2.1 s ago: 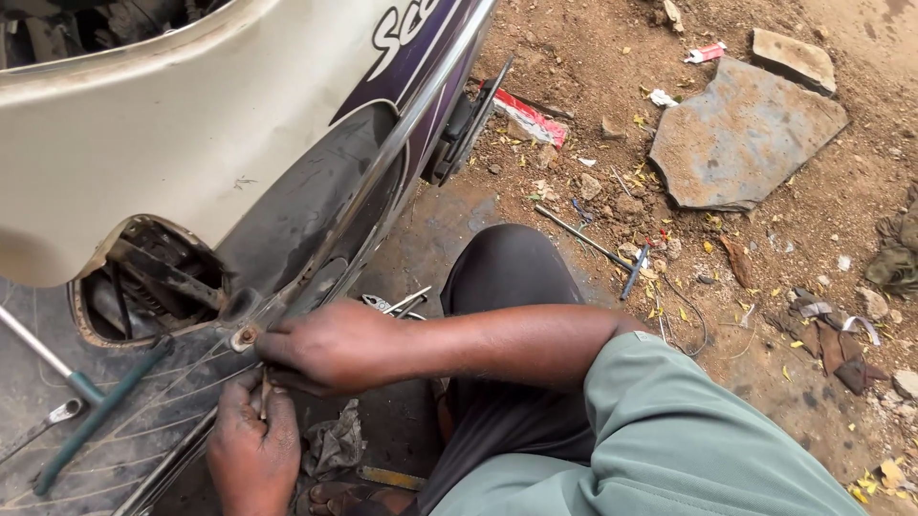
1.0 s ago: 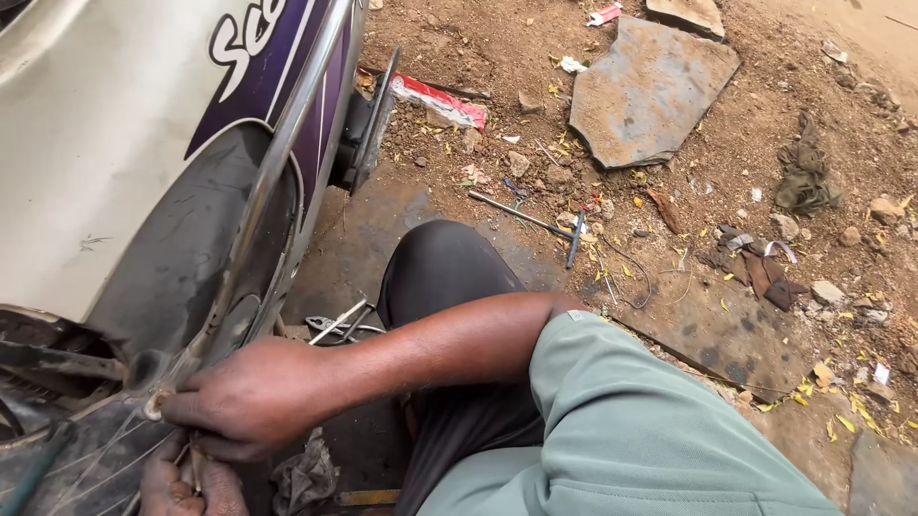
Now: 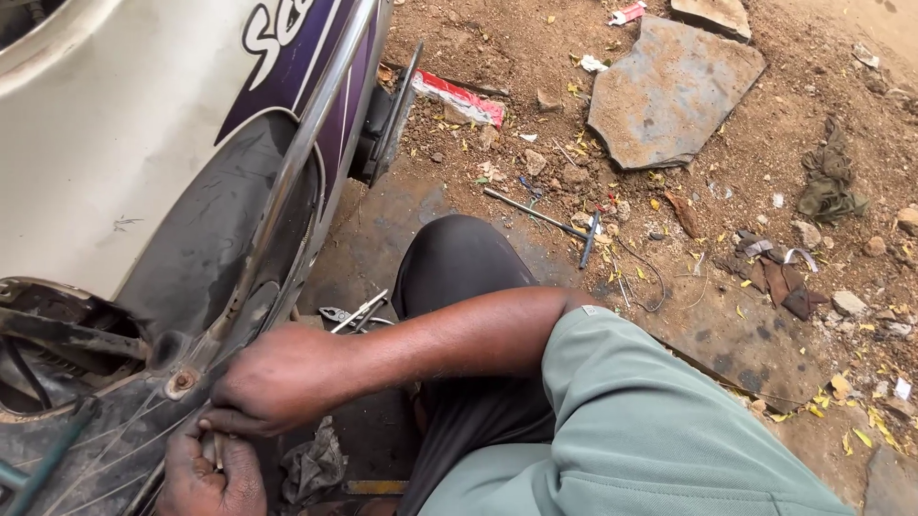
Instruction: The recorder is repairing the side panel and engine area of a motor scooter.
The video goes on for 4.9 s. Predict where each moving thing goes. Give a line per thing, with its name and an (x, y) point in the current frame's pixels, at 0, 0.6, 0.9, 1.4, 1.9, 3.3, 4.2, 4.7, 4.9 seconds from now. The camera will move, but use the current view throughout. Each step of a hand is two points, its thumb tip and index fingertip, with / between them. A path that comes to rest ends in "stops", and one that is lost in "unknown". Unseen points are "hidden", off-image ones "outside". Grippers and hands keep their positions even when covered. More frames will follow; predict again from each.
small metal bracket with screws: (217, 449) (221, 444) (215, 448) (215, 445) (215, 448) (209, 453) (181, 435) stops
green-handled screwdriver: (344, 324) (344, 322) (342, 322) (341, 320) (338, 320) (340, 323) (325, 341) hidden hidden
left hand: (233, 431)/(208, 418) (241, 423)/(209, 415) (229, 423)/(201, 410) (229, 425)/(201, 408) (234, 428)/(210, 415) (229, 434)/(204, 416) (170, 444)/(171, 410) (171, 442)/(184, 411) (162, 439)/(168, 413)
right hand: (218, 426)/(243, 403) (221, 423)/(229, 397) (222, 428)/(217, 400) (216, 429)/(216, 397) (214, 429)/(225, 403) (205, 436)/(221, 413) (219, 468)/(198, 431) (215, 454)/(196, 418) (213, 429)/(195, 395)

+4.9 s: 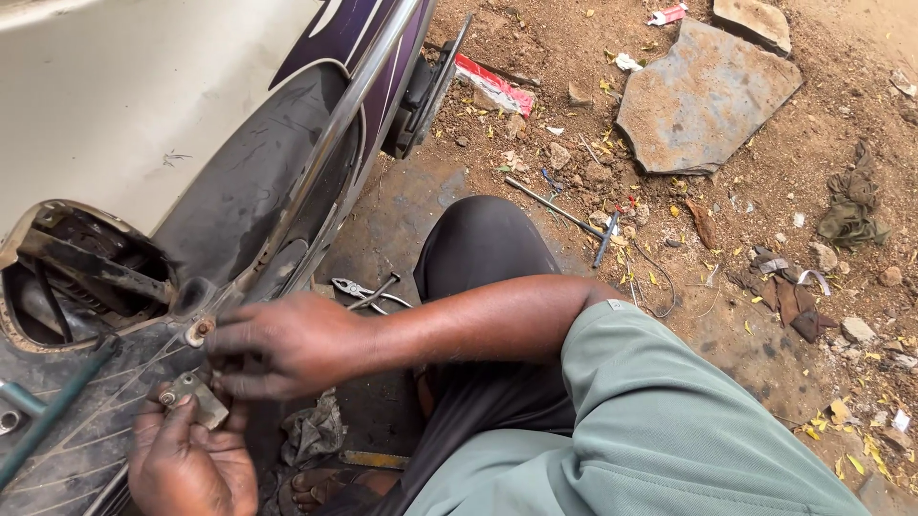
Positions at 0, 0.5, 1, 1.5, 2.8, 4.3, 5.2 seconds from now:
small metal bracket with screws: (195, 398) (219, 389) (219, 383) (216, 381) (224, 385) (219, 384) (226, 385)
left hand: (176, 396)/(184, 371) (230, 390)/(208, 355) (228, 392)/(198, 351) (223, 394)/(185, 352) (232, 391)/(187, 351) (240, 389)/(185, 351) (248, 393)/(204, 358)
right hand: (229, 390)/(213, 356) (227, 382)/(215, 352) (227, 379)/(199, 339) (222, 384)/(221, 356) (217, 376)/(218, 346) (208, 380)/(216, 346) (209, 371)/(220, 353)

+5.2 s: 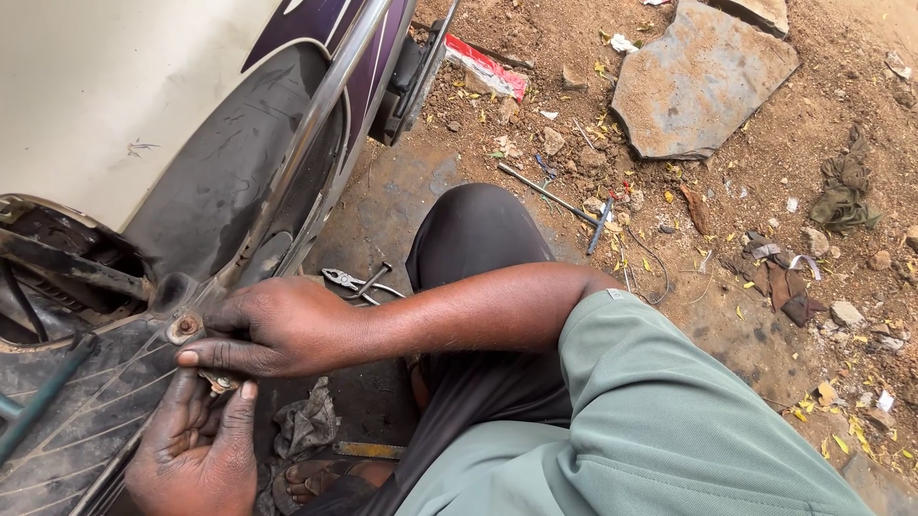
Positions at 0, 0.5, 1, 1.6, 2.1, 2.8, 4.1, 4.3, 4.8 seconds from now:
small metal bracket with screws: (218, 381) (216, 385) (222, 381) (228, 389) (242, 405) (240, 409) (240, 401) (233, 405) (217, 396)
left hand: (241, 389)/(195, 354) (242, 388)/(194, 347) (243, 388)/(198, 350) (249, 394)/(192, 355) (242, 399)/(204, 354) (221, 393)/(214, 355) (226, 397)/(213, 357) (217, 392)/(196, 346) (206, 389)/(176, 343)
right hand: (199, 369)/(211, 348) (202, 369)/(212, 356) (201, 366)/(209, 354) (224, 383)/(220, 342) (233, 398)/(216, 360) (240, 405)/(220, 376) (252, 397)/(222, 364) (243, 382)/(218, 368) (234, 380)/(201, 366)

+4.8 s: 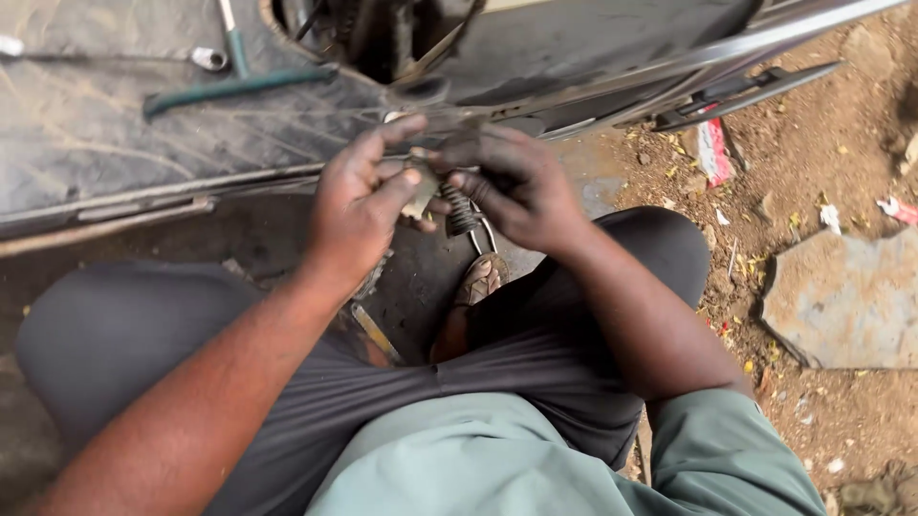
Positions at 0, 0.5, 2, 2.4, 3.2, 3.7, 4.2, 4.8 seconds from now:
small metal bracket with screws: (417, 186) (431, 183) (426, 172) (423, 168) (395, 153) (381, 141) (384, 141) (331, 118)
green-handled screwdriver: hidden hidden hidden hidden (486, 153) (460, 194) (458, 194) (434, 146)
left hand: (414, 174)/(421, 121) (423, 176)/(429, 123) (424, 165)/(419, 106) (421, 164)/(411, 107) (394, 152)/(394, 120) (398, 146)/(378, 127) (400, 144)/(378, 128) (341, 120)/(320, 103)
right hand: (448, 187)/(439, 154) (449, 187)/(457, 142) (435, 172)/(447, 165) (426, 168)/(463, 170) (502, 150)/(512, 130) (523, 236)/(550, 226) (499, 232)/(517, 211) (472, 166)/(496, 136)

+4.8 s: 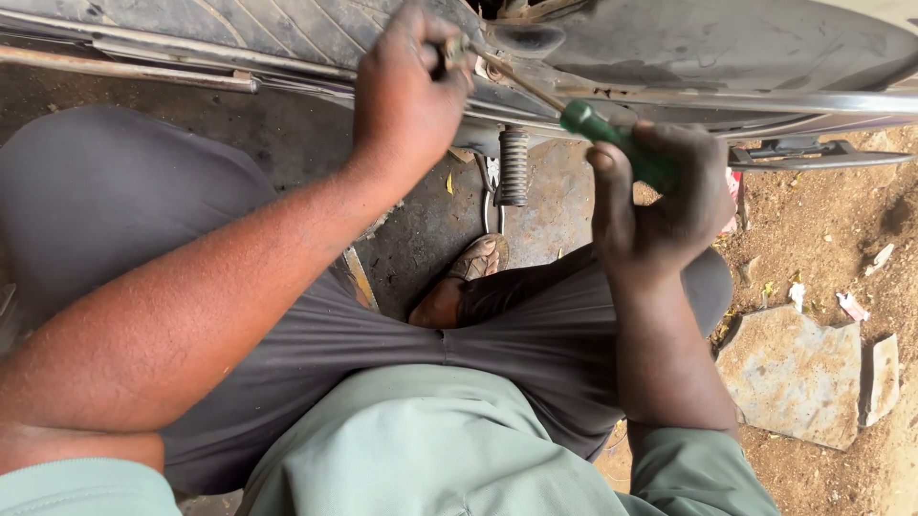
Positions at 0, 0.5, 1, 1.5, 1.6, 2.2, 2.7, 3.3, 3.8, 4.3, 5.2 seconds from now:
small metal bracket with screws: (452, 54) (415, 2) (439, 12) (444, 14) (447, 18) (434, 6) (440, 14) (443, 10) outside outside hidden
green-handled screwdriver: (575, 115) (525, 109) (516, 139) (529, 120) (520, 134) (505, 133) (504, 150) (494, 145) (531, 146) (532, 169) (509, 191)
left hand: (459, 61)/(450, 35) (423, 8)/outside (439, 27)/(440, 6) (441, 22)/(438, 12) (443, 26)/(448, 12) (447, 6)/outside (450, 16)/outside (437, 11)/outside outside outside outside
right hand: (604, 149)/(651, 125) (525, 146)/(559, 121) (548, 127)/(510, 163) (531, 152)/(546, 140) (537, 143)/(526, 159) (513, 159)/(506, 141) (527, 145)/(500, 161) (507, 155)/(504, 169) (517, 183)/(535, 170) (527, 194)/(545, 175) (502, 214)/(518, 196)

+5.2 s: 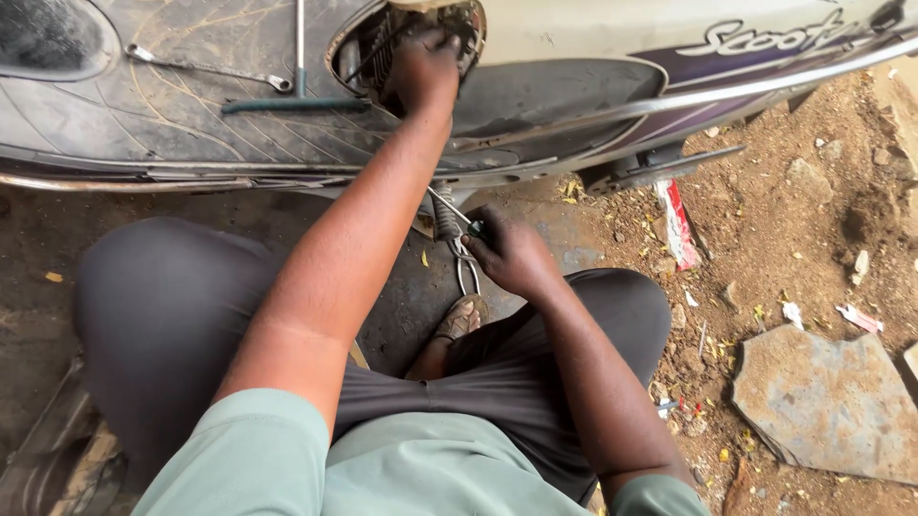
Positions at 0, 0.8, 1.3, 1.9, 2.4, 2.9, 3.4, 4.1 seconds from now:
green-handled screwdriver: (466, 221) (508, 228) (505, 233) (507, 229) (503, 232) (502, 235) (498, 239) (443, 99)
left hand: (455, 42)/(448, 33) (452, 31)/(451, 30) (455, 41)/(455, 39) (441, 31)/(434, 48) (417, 89)/(413, 103) (455, 19)/(450, 38) (441, 44)/(437, 50) (366, 103)/(372, 91)
right hand: (465, 240)/(476, 224) (510, 249)/(517, 228) (507, 252)/(511, 234) (511, 250)/(513, 222) (508, 251)/(510, 224) (508, 253)/(510, 227) (509, 256)/(512, 233) (465, 107)/(488, 92)

